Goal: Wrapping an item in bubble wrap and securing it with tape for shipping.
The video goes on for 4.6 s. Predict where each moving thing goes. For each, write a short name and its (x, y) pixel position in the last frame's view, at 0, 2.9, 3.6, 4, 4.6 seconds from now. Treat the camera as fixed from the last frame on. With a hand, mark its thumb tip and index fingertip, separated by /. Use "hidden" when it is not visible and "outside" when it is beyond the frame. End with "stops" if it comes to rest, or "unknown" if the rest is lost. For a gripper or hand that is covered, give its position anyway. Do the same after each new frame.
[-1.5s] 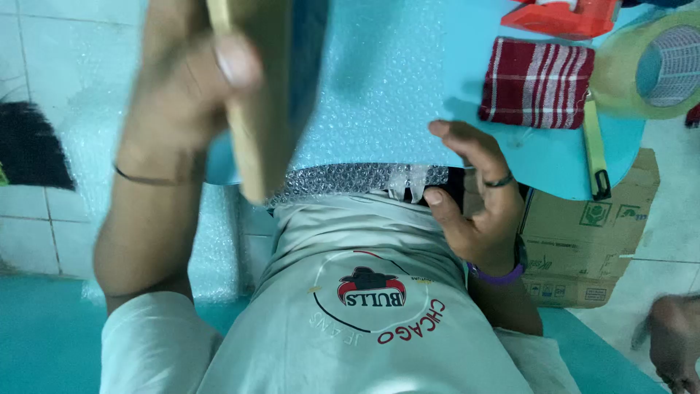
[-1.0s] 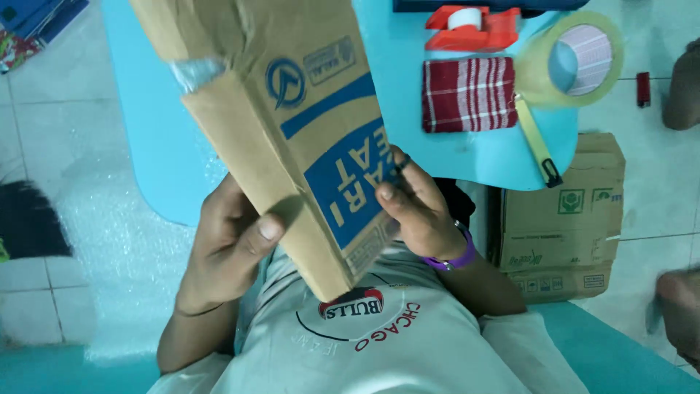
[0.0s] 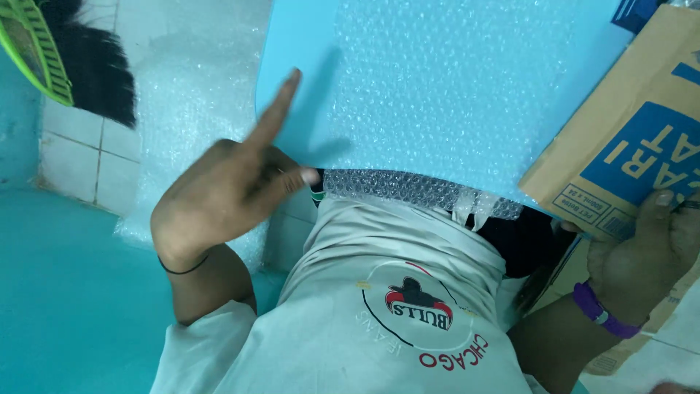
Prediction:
brown cardboard package with blue print: (654, 115) (620, 147) stops
yellow utility knife: hidden (550, 175) (344, 164) (347, 164) (352, 168)
left hand: (314, 182)/(295, 74) (316, 72)/(317, 35) (279, 133)/(327, 83) (301, 143)/(323, 87) (305, 142)/(324, 87)
right hand: (655, 203)/(689, 166) (539, 190)/(548, 170) (371, 192)/(346, 165) (374, 191)/(347, 166) (373, 197)/(354, 169)

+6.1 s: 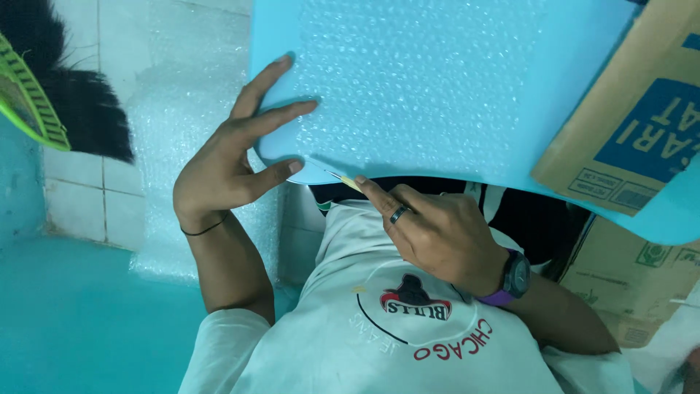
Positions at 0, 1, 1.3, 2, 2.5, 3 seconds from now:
clear bubble wrap sheet: (416, 71) (416, 71) (416, 71) (416, 71) (416, 71) (398, 71)
yellow utility knife: (354, 184) (366, 202) (383, 188) hidden hidden (666, 164)
left hand: (302, 163)/(312, 106) (299, 176)/(304, 110) (296, 163)/(299, 112) (292, 171)/(307, 114) (294, 155)/(307, 125) (423, 200)/(422, 114)
right hand: (385, 208)/(361, 182) (394, 225)/(376, 197) (408, 215)/(394, 183) (387, 213)/(347, 192) (377, 214)/(355, 187) (630, 191)/(655, 161)

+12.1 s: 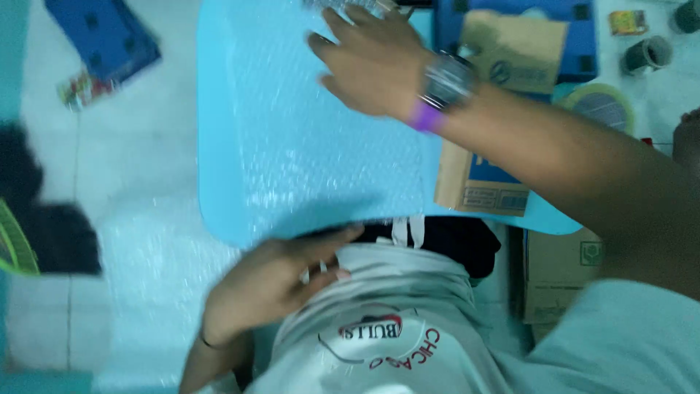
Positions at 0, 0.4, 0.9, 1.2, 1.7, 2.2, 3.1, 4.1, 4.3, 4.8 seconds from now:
brown cardboard package with blue print: (501, 104) (501, 104) (501, 104) (501, 104) (501, 104) (493, 122) (346, 161) (334, 168) stops
left hand: (343, 277)/(361, 228) (308, 210)/(300, 173) (333, 204)/(325, 170) (330, 205)/(320, 172) (330, 206)/(324, 170) (327, 208)/(302, 154) (224, 233)/(211, 159) (227, 230)/(218, 157) (230, 228)/(219, 155) (235, 228)/(221, 153)
right hand: (322, 78)/(314, 34) (368, 259)/(357, 207) (454, 227)/(477, 190) (487, 186)/(503, 159) (486, 150)/(529, 118) (517, 154)/(562, 123) (359, 131)/(345, 119) (344, 256)/(328, 187) (343, 252)/(326, 188) (359, 232)/(334, 135)

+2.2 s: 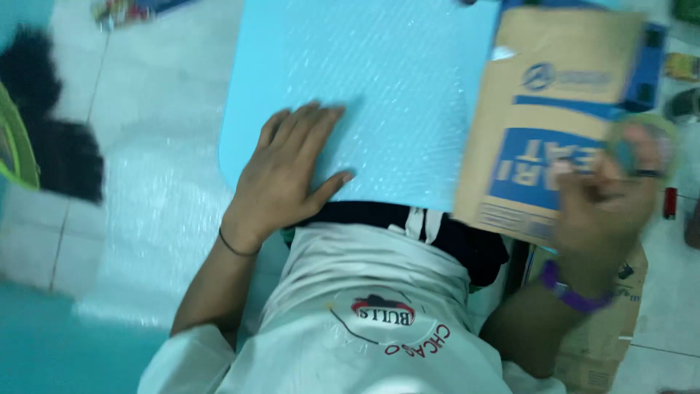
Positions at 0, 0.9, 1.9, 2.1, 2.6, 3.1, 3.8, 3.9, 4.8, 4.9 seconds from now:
brown cardboard package with blue print: (544, 124) (373, 134) (365, 136) (365, 136) (370, 136) (380, 104) (373, 101) (372, 139) stops
clear bubble wrap sheet: (377, 93) (377, 93) (377, 93) (377, 93) (377, 93) (377, 93) (377, 93) (377, 93) (371, 76) (371, 76)
left hand: (351, 175)/(338, 111) (238, 178)/(242, 94) (240, 175)/(248, 96) (244, 175)/(250, 94) (250, 175)/(252, 91) (296, 187)/(248, 92) (300, 191)/(255, 94) (303, 190)/(262, 102) (303, 193)/(300, 183) (305, 184)/(301, 176)
right hand: (560, 162)/(623, 138) (398, 104)/(383, 89) (354, 228)/(356, 154) (354, 225)/(352, 155) (375, 208)/(374, 100) (376, 169)/(393, 68) (369, 166)/(380, 69) (369, 167)/(383, 70) (399, 203)/(392, 188) (403, 193)/(393, 174)

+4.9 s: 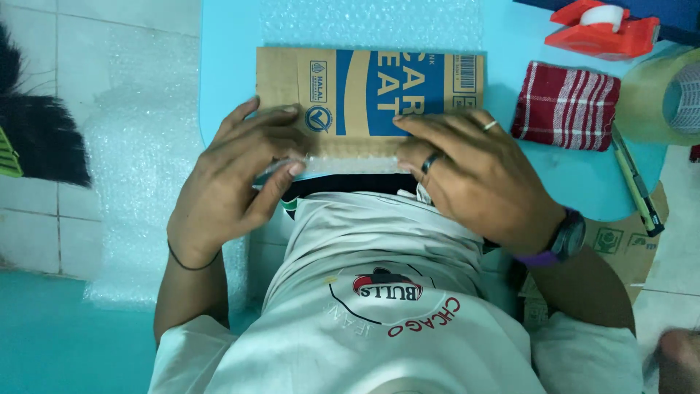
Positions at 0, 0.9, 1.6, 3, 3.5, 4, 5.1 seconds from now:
clear bubble wrap sheet: (372, 33) (370, 31) outside outside stops
left hand: (302, 171)/(297, 162) (355, 196)/(369, 175) (378, 182)/(396, 143) (389, 194)/(402, 141) (357, 165)/(353, 84) (341, 150)/(322, 58) (340, 152)/(318, 58)
right hand: (414, 169)/(402, 149) (402, 141)/(412, 117) (395, 170)/(401, 145) (404, 180)/(403, 141) (408, 177)/(408, 140) (411, 171)/(407, 142) (460, 168)/(462, 155)

